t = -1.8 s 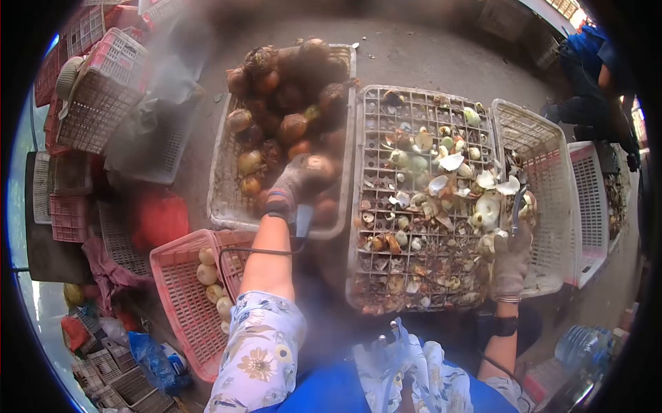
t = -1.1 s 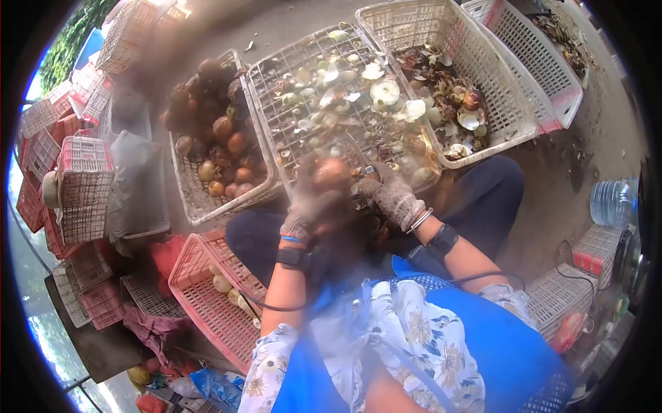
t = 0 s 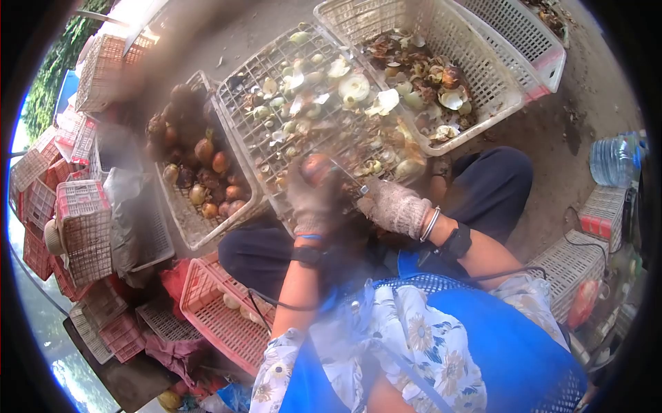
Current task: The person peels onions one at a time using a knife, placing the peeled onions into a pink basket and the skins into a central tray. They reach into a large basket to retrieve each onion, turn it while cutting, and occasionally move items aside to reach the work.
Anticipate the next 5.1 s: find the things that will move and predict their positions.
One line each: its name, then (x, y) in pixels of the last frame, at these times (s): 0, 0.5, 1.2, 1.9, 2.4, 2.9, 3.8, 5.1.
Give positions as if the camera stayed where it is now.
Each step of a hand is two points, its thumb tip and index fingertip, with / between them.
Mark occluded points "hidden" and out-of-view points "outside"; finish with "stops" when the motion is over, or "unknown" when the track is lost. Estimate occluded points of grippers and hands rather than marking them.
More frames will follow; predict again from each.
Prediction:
curved knife: (350, 179) (345, 177) (347, 177) (336, 148) (364, 136) (328, 206) (348, 141) hidden
onion: (317, 169) (314, 169) (312, 168) (317, 186) (294, 184) (278, 187) (306, 175) (303, 177)
left hand: (337, 172)/(303, 159) (333, 170)/(296, 160) (327, 173)/(308, 152) (329, 200)/(309, 171) (301, 189)/(292, 176) (294, 190)/(263, 177) (323, 198)/(292, 159) (316, 181)/(285, 158)
right hand: (365, 211)/(368, 199) (361, 208)/(365, 204) (366, 222)/(361, 215) (327, 179)/(332, 171) (364, 153)/(373, 136) (343, 219)/(344, 207) (338, 180)/(332, 164) (333, 183)/(333, 177)

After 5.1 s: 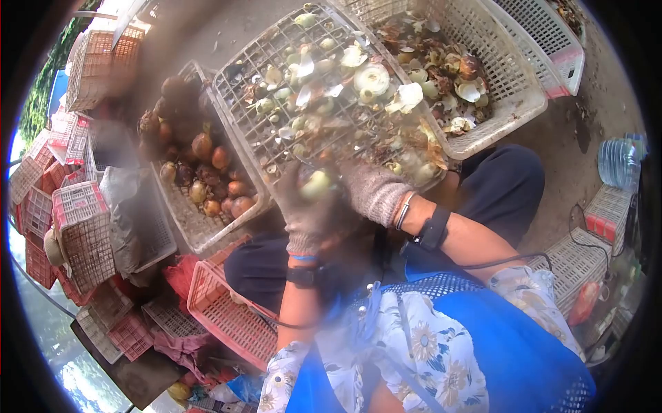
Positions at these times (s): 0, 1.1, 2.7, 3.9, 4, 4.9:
curved knife: hidden (340, 191) (411, 124) (358, 180) (359, 175) (408, 198)
onion: (318, 185) (315, 195) (306, 161) (334, 184) (338, 183) (321, 170)
left hand: (332, 188)/(296, 163) (333, 200)/(295, 173) (322, 175)/(288, 150) (353, 200)/(318, 182) (352, 201)/(320, 183) (338, 188)/(324, 167)
right hand: (351, 190)/(349, 183) (356, 205)/(356, 194) (432, 147)/(436, 131) (376, 211)/(373, 199) (373, 207)/(368, 196) (404, 217)/(408, 198)

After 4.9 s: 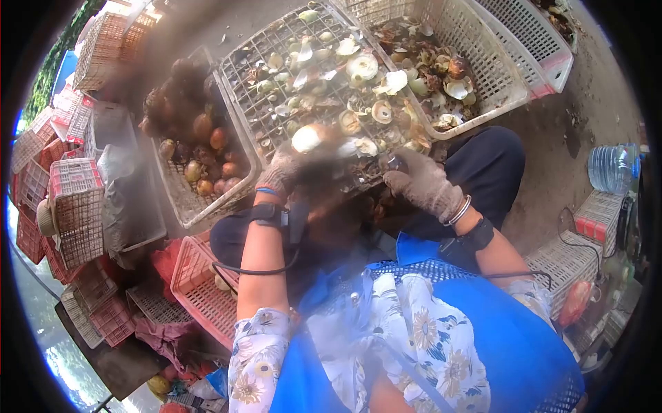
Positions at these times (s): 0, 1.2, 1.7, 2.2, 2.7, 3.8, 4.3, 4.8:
curved knife: (389, 160) hidden hidden hidden hidden (347, 109) (339, 112) (325, 118)
onion: (311, 140) (326, 151) (327, 147) (304, 167) (324, 146) (232, 169) (298, 155) (305, 170)
left hand: (325, 156)/(314, 140) (351, 169)/(314, 140) (343, 161)/(313, 139) (328, 169)/(294, 153) (341, 171)/(309, 139) (209, 191)/(238, 147) (262, 171)/(290, 145) (329, 188)/(284, 139)
right hand: (385, 176)/(389, 163) (378, 166)/(380, 161) (366, 162)/(365, 153) (372, 153)/(372, 147) (372, 168)/(370, 137) (373, 135)/(379, 120) (314, 173)/(313, 160) (321, 195)/(332, 123)

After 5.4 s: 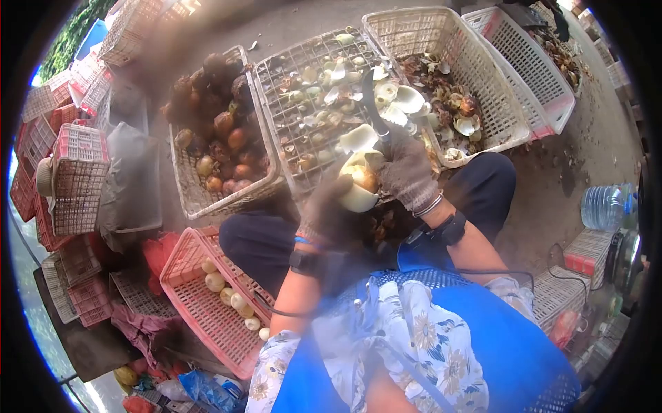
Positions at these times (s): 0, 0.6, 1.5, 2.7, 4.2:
curved knife: (375, 116) (377, 137) hidden (373, 126) (386, 144)
onion: (359, 184) (364, 170) (373, 178) (351, 166) (333, 193)
left hand: (347, 177)/(360, 154) (374, 193)/(360, 147) (362, 176)/(360, 157) (295, 213)/(276, 191) (352, 219)/(340, 167)
right hand: (370, 154)/(376, 130) (367, 174)/(374, 144) (384, 169)/(370, 159) (359, 180)/(355, 160) (369, 186)/(365, 162)

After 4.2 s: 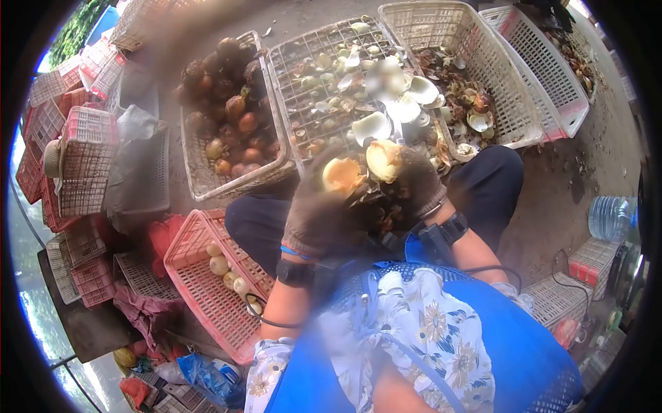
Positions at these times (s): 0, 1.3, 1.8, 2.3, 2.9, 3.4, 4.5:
curved knife: (398, 132) (358, 151) (367, 141) (366, 131) (376, 128) (395, 129) hidden
onion: (342, 177) (340, 173) (328, 174) (298, 187) hidden hidden hidden
onion half: (384, 160) hidden (361, 159) (361, 159) (361, 159) (361, 159) (358, 153)
left hand: (360, 205)/(350, 151) (346, 168)/(334, 152) (340, 173)/(333, 153) (265, 184)/(302, 161) (176, 258)/(167, 253) (351, 153)/(323, 136) (366, 159)/(351, 143)
right hand: (380, 173)/(376, 149) (346, 171)/(348, 155) (358, 185)/(353, 178) (362, 161)/(369, 144) (371, 156)/(381, 146) (404, 156)/(406, 146) (362, 146)/(365, 144)

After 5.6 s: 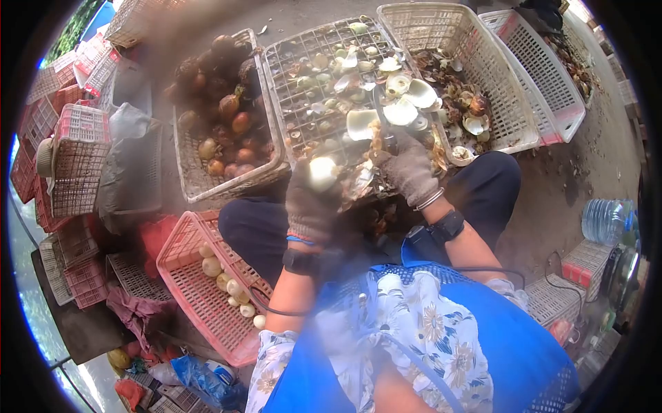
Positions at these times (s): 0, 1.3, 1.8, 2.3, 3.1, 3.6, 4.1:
curved knife: (382, 119) (426, 104) (409, 118) (406, 117) (376, 119) (375, 126) (381, 143)
onion half: (323, 172) (366, 125) hidden hidden hidden hidden hidden
white onion layer: (362, 125) (398, 114) (380, 117) (342, 141) (344, 159) (347, 167) (349, 178)
left hand: (319, 164)/(321, 155) (368, 129)/(361, 114) (377, 177)/(387, 146) (339, 155)/(342, 148) (336, 152)/(350, 148) (342, 160)/(338, 149) (346, 166)/(344, 158)
right hand: (373, 151)/(378, 137) (410, 123)/(418, 124) (398, 132)/(395, 133) (393, 136)/(389, 131) (363, 151)/(359, 132) (362, 153)/(360, 150) (363, 153)/(366, 155)

